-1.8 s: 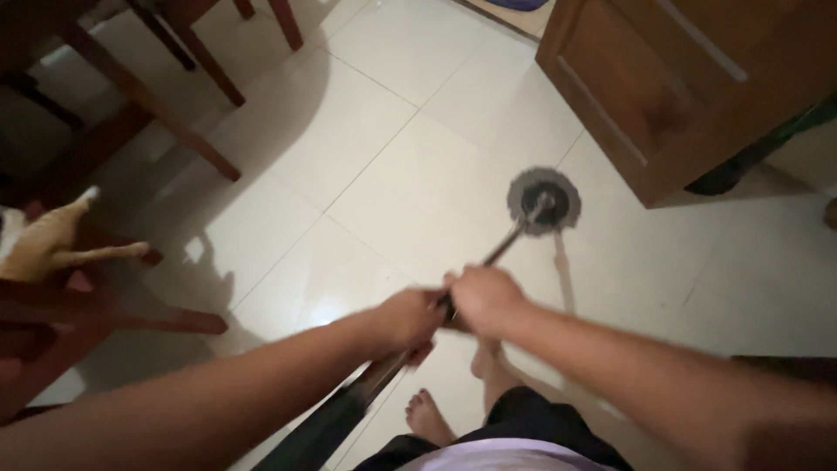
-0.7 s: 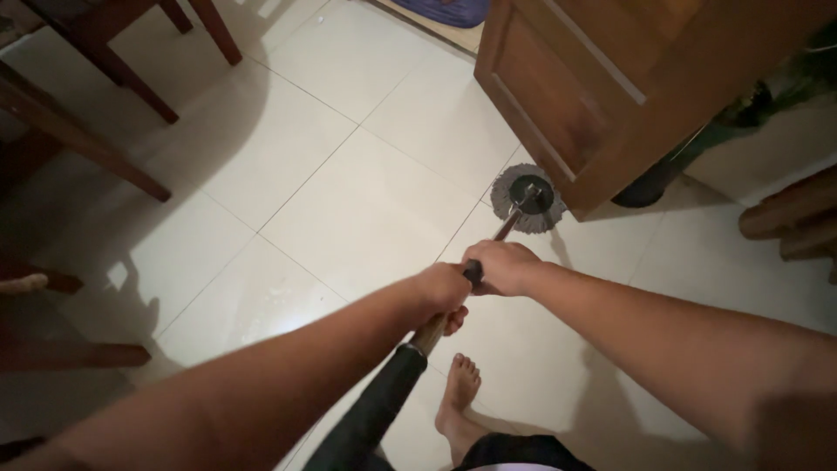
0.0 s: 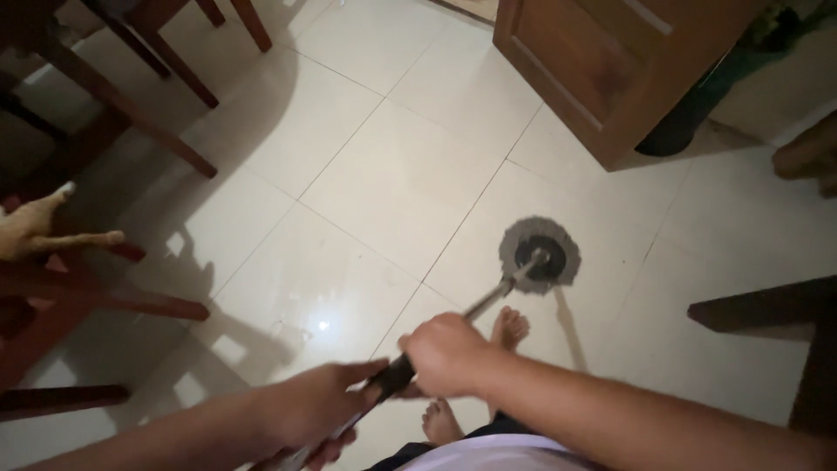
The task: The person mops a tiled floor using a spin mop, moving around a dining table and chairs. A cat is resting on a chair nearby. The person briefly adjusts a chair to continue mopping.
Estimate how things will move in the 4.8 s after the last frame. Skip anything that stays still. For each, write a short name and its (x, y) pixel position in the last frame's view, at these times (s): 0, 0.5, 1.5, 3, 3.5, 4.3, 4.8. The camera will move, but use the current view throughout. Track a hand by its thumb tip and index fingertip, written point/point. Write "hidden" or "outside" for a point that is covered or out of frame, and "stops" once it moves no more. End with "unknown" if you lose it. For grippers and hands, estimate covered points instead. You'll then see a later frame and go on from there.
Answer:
spin mop with grey head: (471, 314) (532, 276) (806, 31) (714, 79) (655, 126) (547, 183) (537, 129)
brown wooden door: (615, 63) (615, 63) (615, 63) outside outside outside outside
left hand: (381, 389)/(392, 364) (452, 328)/(459, 309) outside (694, 21)/(709, 47) (631, 115)/(640, 133) (538, 162)/(557, 174) (540, 147)/(544, 146)
right hand: (408, 390)/(419, 360) (469, 332)/(480, 311) outside outside (621, 13)/(615, 11) (537, 178)/(530, 192) (512, 146)/(515, 165)

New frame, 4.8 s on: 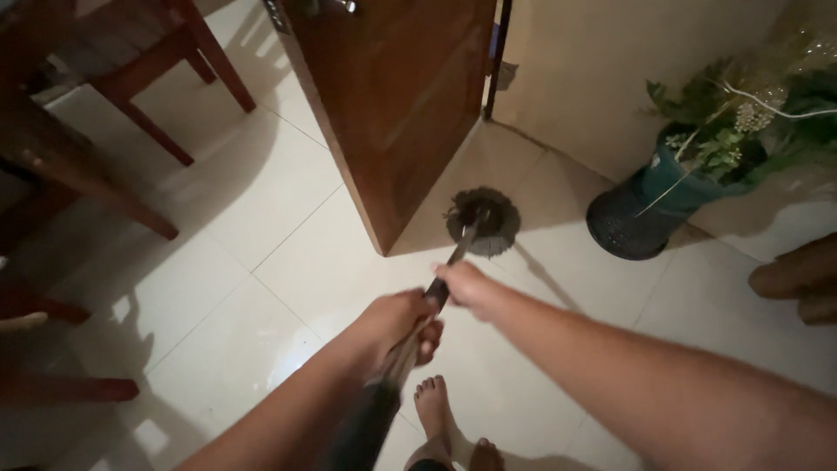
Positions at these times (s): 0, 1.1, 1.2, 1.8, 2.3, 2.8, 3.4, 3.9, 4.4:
spin mop with grey head: (450, 266) (445, 281) (434, 314) (507, 233) (478, 288) (421, 309) (477, 207) (449, 269) (450, 266)
left hand: (432, 306)/(438, 305) (399, 344)/(413, 339) (379, 385)/(388, 368) (496, 250)/(495, 262) (456, 320)/(457, 338) (380, 363)/(391, 349) (474, 206)/(478, 219) (428, 288)/(434, 304) (434, 284)/(442, 298)
right hand: (436, 266)/(437, 286) (426, 352)/(417, 319) (415, 392)/(405, 354) (497, 261)/(488, 239) (455, 324)/(453, 307) (408, 360)/(390, 342) (484, 225)/(469, 198) (450, 276)/(442, 270) (439, 261)/(430, 275)

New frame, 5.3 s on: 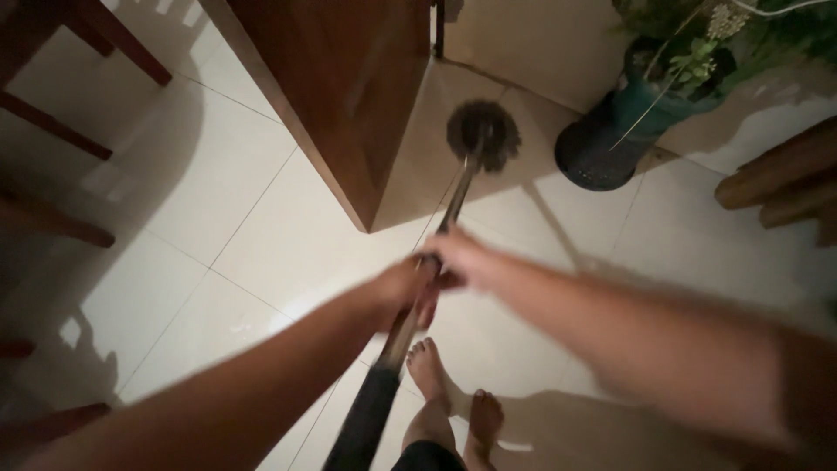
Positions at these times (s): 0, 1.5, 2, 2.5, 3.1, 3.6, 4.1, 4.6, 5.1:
spin mop with grey head: (442, 233) (451, 314) (445, 423) (582, 304) (683, 251) (574, 346) (559, 357) (748, 298) outside
left hand: (437, 259)/(450, 273) (431, 361)/(433, 350) outside (562, 347)/(560, 356) (681, 273)/(678, 291) (553, 382)/(549, 369) (532, 388)/(537, 397) (749, 313)/(738, 331) outside
right hand: (425, 243)/(430, 238) (434, 322)/(437, 318) (417, 418)/(429, 412) (556, 294)/(551, 303) (654, 247)/(644, 253) (544, 332)/(542, 340) (525, 341)/(512, 352) (708, 284)/(698, 290) (826, 287)/(814, 297)

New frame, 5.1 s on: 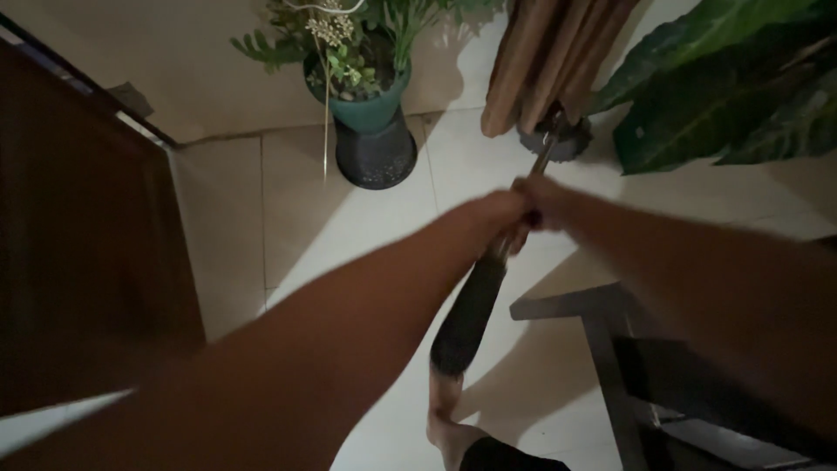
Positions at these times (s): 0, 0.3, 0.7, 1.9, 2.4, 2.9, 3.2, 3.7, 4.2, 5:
spin mop with grey head: (530, 186) (463, 266) (419, 268) (336, 195) (440, 179) (383, 215) (341, 279) (433, 312) (449, 337) outside
left hand: (535, 202)/(533, 220) (441, 297)/(451, 291) (382, 303)/(401, 290) (266, 209)/(269, 232) (412, 190)/(395, 201) (343, 228)/(326, 250) (257, 315)/(258, 334) (402, 344)/(388, 370) (419, 373)/(418, 386) outside
right hand: (511, 187)/(511, 200) (443, 266)/(462, 261) (394, 277)/(412, 277) (298, 184)/(343, 199) (427, 178)/(434, 184) (366, 217)/(367, 227) (290, 288)/(304, 289) (418, 310)/(417, 320) (441, 321)/(439, 338) outside

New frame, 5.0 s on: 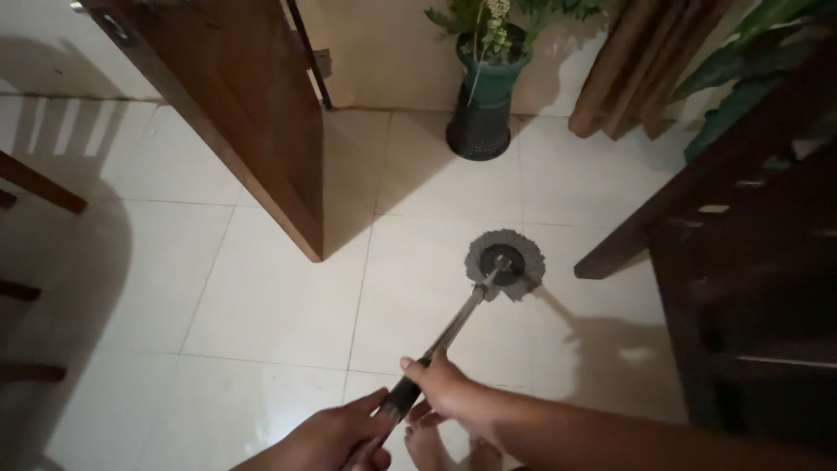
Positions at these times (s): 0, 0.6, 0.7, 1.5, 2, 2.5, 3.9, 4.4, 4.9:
spin mop with grey head: (429, 356) (524, 279) (521, 286) outside (412, 385) (420, 310) (312, 370) (319, 316) outside
left hand: (382, 411)/(395, 399) (523, 293)/(525, 306) (518, 299)/(519, 311) outside (406, 431)/(418, 449) (420, 325)/(429, 340) (297, 416)/(314, 429) (319, 327)/(332, 340) outside
right hand: (405, 359)/(423, 355) (512, 270)/(510, 284) (508, 278)/(508, 293) outside (402, 384)/(406, 391) (408, 309)/(417, 323) (307, 376)/(319, 391) (309, 325)/(316, 332) outside

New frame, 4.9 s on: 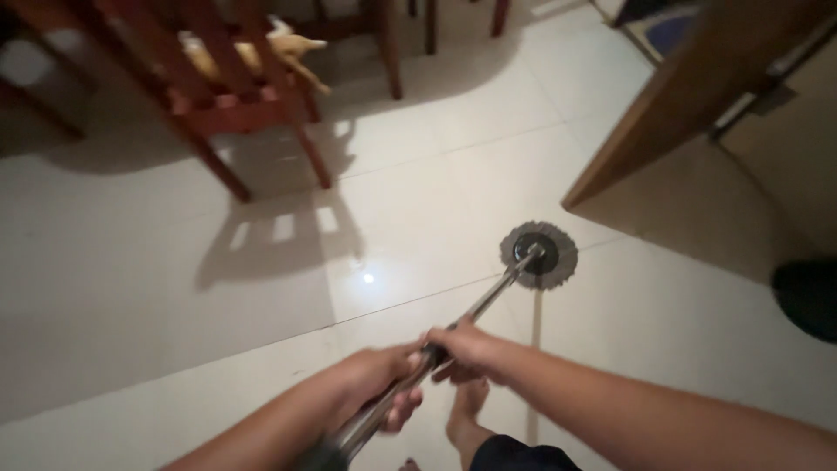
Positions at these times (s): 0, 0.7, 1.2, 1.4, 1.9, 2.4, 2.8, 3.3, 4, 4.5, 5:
spin mop with grey head: (455, 328) (422, 319) (530, 190) (529, 197) (442, 298) (388, 424) (434, 256) (440, 203) (348, 450) (344, 289) (356, 142)
left hand: (415, 355)/(429, 361) (390, 357)/(408, 365) (531, 191)/(535, 208) (527, 202)/(531, 214) (423, 335)/(438, 336) outside (428, 277)/(442, 282) (438, 215)/(449, 224) outside (332, 333)/(345, 317) (355, 147)/(367, 152)
right hand: (426, 332)/(436, 343) (394, 329)/(411, 329) (519, 184)/(521, 199) (519, 192)/(522, 208) (425, 311)/(431, 323) (359, 461)/(402, 407) (417, 267)/(424, 283) (430, 211)/(432, 224) outside/(355, 464) (332, 313)/(347, 323) (346, 147)/(352, 156)

